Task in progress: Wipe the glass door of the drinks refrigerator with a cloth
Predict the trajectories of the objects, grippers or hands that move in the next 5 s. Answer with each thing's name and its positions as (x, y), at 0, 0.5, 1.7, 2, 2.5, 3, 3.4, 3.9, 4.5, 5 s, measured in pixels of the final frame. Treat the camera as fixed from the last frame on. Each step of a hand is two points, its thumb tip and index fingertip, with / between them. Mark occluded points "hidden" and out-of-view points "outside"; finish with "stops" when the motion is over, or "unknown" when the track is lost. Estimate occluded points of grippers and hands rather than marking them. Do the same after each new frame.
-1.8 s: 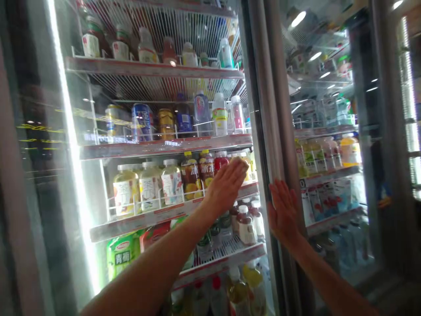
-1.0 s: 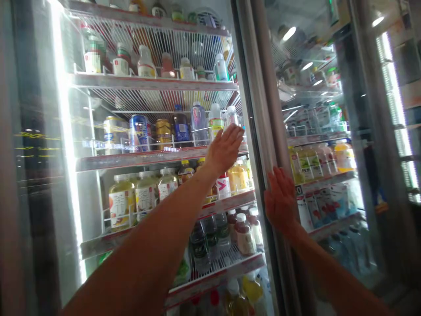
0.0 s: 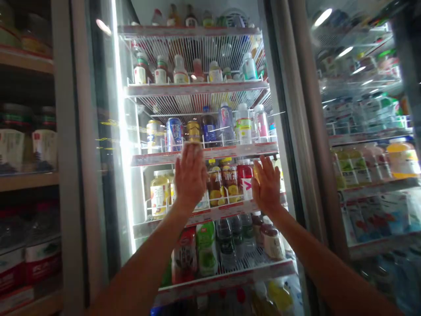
small folded beige cloth: (192, 149) (167, 173) (137, 160) (129, 135) (226, 138) (264, 125) (263, 144) (215, 143) (135, 130) (149, 163)
left hand: (210, 173)/(211, 153) (183, 191)/(178, 170) (159, 173)/(150, 153) (161, 149)/(152, 131) (222, 153)/(230, 135) (269, 146)/(276, 131) (262, 168)/(271, 153) (220, 161)/(225, 141) (166, 149)/(159, 129) (146, 177)/(148, 158)
right hand: (253, 179)/(255, 159) (239, 185)/(237, 167) (237, 179)/(238, 159) (250, 172)/(251, 153) (261, 157)/(263, 137) (305, 150)/(312, 127) (299, 152)/(300, 132) (254, 162)/(254, 143) (242, 161)/(243, 141) (217, 162)/(214, 140)

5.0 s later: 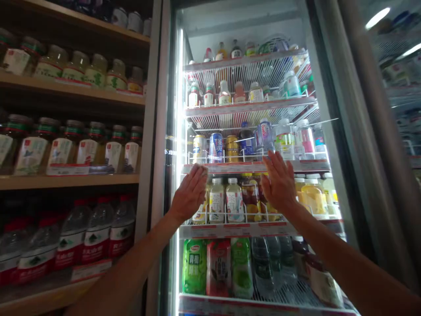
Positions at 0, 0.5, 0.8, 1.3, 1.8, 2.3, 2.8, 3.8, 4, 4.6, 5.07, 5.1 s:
small folded beige cloth: (201, 170) (186, 174) (219, 165) (286, 203) (255, 240) (215, 243) (196, 253) (278, 255) (305, 298) (363, 303) (350, 259) (350, 256)
left hand: (197, 182)/(201, 165) (201, 199)/(201, 181) (229, 191)/(233, 173) (276, 222)/(289, 209) (244, 259)/(261, 247) (203, 269)/(217, 260) (188, 280)/(200, 269) (273, 300)/(286, 282) outside/(312, 307) outside (371, 293)/(382, 284) (370, 289)/(382, 281)
right hand: (263, 174)/(262, 153) (269, 182)/(268, 163) (283, 189)/(281, 170) (308, 206)/(306, 187) (286, 225)/(282, 206) (248, 233)/(241, 216) (247, 240)/(238, 223) (324, 271)/(314, 247) (344, 279)/(333, 254) (399, 296)/(389, 266) (416, 285)/(413, 258) (417, 284)/(415, 257)

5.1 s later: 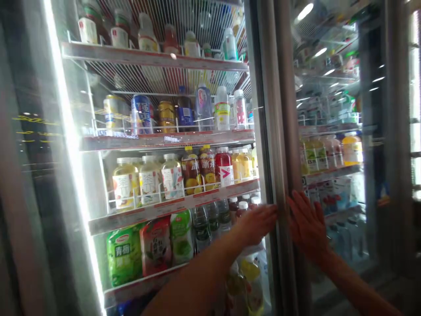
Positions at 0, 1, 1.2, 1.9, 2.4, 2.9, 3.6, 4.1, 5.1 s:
small folded beige cloth: (259, 207) (249, 144) (237, 146) (194, 135) (72, 116) (98, 149) (108, 183) (109, 164) (241, 155)
left hand: (268, 226)/(276, 218) (242, 159)/(254, 150) (230, 160)/(240, 150) (190, 151)/(202, 134) (117, 138)/(108, 115) (101, 167)/(99, 143) (128, 202)/(118, 180) (94, 209)/(61, 188) (120, 205)/(101, 187)
right hand: (291, 214)/(291, 198) (273, 181)/(275, 161) (267, 178)/(269, 158) (234, 159)/(231, 139) (219, 156)/(215, 134) (204, 160)/(199, 136) (191, 178)/(178, 157) (100, 192)/(97, 174) (230, 176)/(232, 158)

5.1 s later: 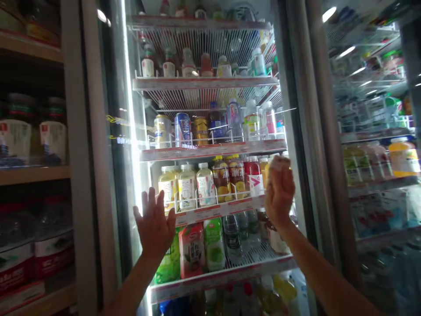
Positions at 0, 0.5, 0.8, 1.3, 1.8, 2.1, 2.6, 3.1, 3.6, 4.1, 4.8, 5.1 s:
small folded beige cloth: (280, 166) (284, 173) (276, 163) (280, 129) (268, 113) (180, 127) (125, 138) (107, 153) (199, 118) (294, 111) (298, 131) (233, 165)
left hand: (172, 209)/(162, 192) (172, 210)/(162, 192) (170, 211)/(162, 195) (147, 175)/(132, 157) (138, 176)/(128, 159) (134, 168)/(122, 150) (119, 170)/(112, 153) (90, 174)/(75, 153) (153, 163)/(143, 143) unknown
right hand: (268, 186)/(272, 168) (273, 193)/(278, 176) (271, 183)/(266, 167) (269, 148)/(266, 134) (260, 130)/(259, 119) (192, 149)/(179, 135) (150, 155)/(126, 142) (133, 165)/(103, 156) (206, 142)/(194, 125) (276, 128)/(280, 113) (276, 152)/(276, 135) (248, 181)/(236, 167)

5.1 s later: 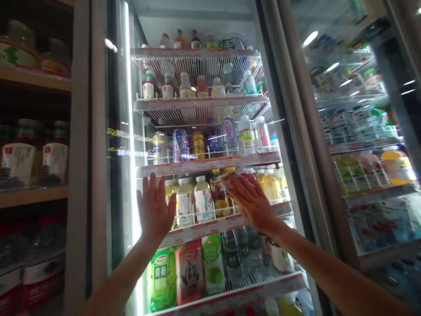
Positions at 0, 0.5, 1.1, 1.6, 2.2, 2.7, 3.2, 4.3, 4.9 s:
small folded beige cloth: (230, 180) (274, 169) (266, 185) (260, 211) (292, 222) (289, 251) (259, 281) (168, 309) (120, 279)
left hand: (176, 194)/(165, 175) (180, 213)/(172, 194) unknown
right hand: (245, 195)/(233, 182) (268, 190)/(265, 172) (265, 209)/(263, 192) (269, 231)/(261, 217) (280, 250)/(280, 233) (289, 275)/(285, 258) (269, 309)/(253, 289) outside/(164, 312) (137, 313)/(115, 304)

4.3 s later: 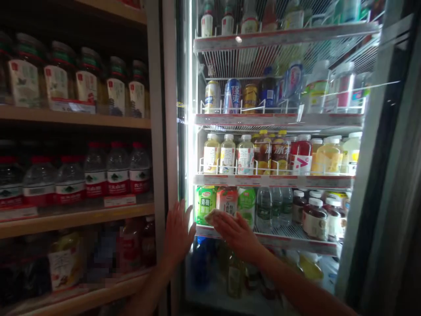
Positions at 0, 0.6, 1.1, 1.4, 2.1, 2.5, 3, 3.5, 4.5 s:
small folded beige cloth: (214, 218) (182, 191) (185, 171) (206, 151) (324, 129) (357, 130) (345, 125) (371, 97) (268, 93)
left hand: (191, 220)/(191, 204) (167, 215)/(164, 197) (175, 191)/(171, 175) (184, 175)/(179, 158) (215, 164)/(208, 147) (215, 164)/(209, 145) (216, 161)/(208, 144) (216, 125)/(203, 110) (210, 128)/(201, 111)
right hand: (224, 228)/(211, 218) (194, 213)/(180, 203) (200, 181)/(181, 171) (217, 168)/(204, 156) (296, 158)/(305, 137) (320, 157)/(333, 135) (332, 148)/(339, 125) (343, 122)/(356, 95) (276, 114)/(270, 92)

